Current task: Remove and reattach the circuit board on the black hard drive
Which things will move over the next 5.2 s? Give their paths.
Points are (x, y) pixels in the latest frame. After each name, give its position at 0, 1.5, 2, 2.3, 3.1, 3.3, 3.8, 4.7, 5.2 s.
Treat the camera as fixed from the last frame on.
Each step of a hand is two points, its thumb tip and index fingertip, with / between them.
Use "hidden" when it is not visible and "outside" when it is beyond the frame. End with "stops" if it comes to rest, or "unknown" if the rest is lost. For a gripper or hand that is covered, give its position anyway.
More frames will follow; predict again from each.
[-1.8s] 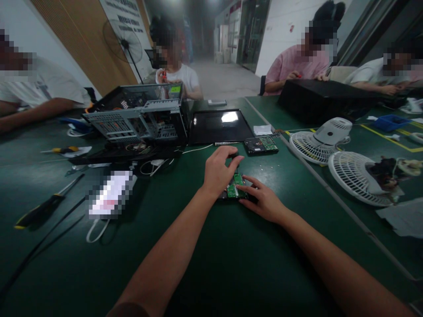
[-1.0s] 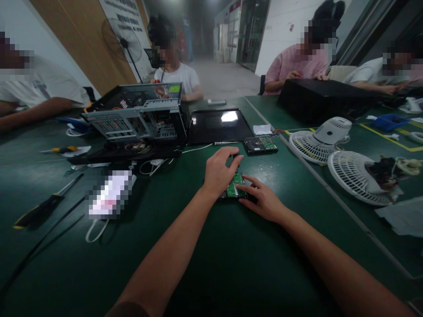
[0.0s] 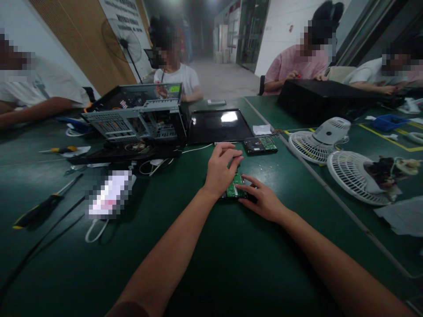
left hand: (240, 156)/(242, 155) (241, 157)/(239, 152) (237, 154)/(237, 150) (234, 153)/(239, 147) (237, 155)/(241, 148) (241, 157)/(240, 149) (240, 156)/(241, 151) (237, 154)/(239, 152) (241, 157)/(236, 151)

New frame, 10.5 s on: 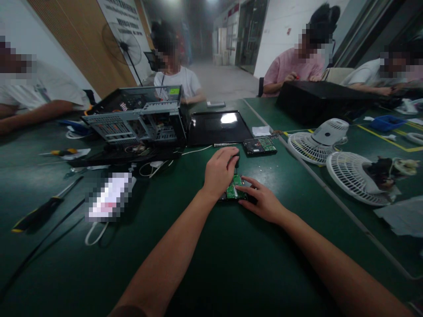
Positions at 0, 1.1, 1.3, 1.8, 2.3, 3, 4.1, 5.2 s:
small dark screwdriver: (237, 164) (236, 164) (235, 164) (235, 163) (234, 160) (231, 154) (236, 161) (239, 164)
left hand: (237, 157)/(240, 152) (241, 159)/(240, 155) (242, 160)/(238, 156) (236, 158)/(240, 151) (234, 155)/(239, 147) (235, 154)/(239, 147) (239, 162)/(244, 157) (243, 162)/(248, 156)
right hand: (242, 201)/(236, 188) (243, 200)/(236, 188) (243, 201)/(236, 188) (243, 201)/(236, 188) (242, 202)/(236, 187) (261, 176)/(260, 172) (242, 188)/(242, 185) (252, 183)/(251, 183)

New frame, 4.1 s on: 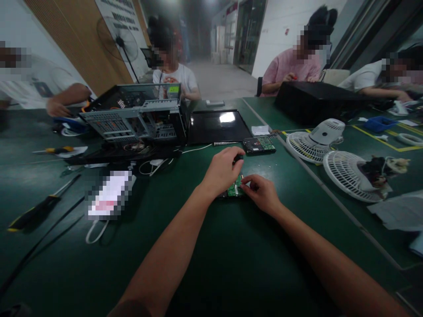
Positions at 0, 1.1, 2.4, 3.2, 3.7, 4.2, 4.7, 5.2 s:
black hard drive with green circuit board: (229, 186) (229, 186) (230, 189) (234, 192) (231, 195) (234, 188) (236, 189) (238, 189)
small dark screwdriver: (238, 159) (241, 162) (244, 169) (246, 171) (239, 169) (231, 163) stops
left hand: (240, 160)/(246, 155) (245, 160)/(250, 154) (244, 164)/(250, 160) (247, 166)/(253, 162) (242, 164)/(249, 161) (234, 158)/(239, 152) (231, 155)/(236, 148) (231, 153)/(233, 150)
right hand: (243, 186)/(243, 183) (252, 181)/(251, 181) (241, 196)/(233, 194) (218, 204)/(232, 195) (241, 216)/(237, 191) (232, 196)/(238, 181) (236, 207)/(238, 179) (242, 207)/(239, 179)

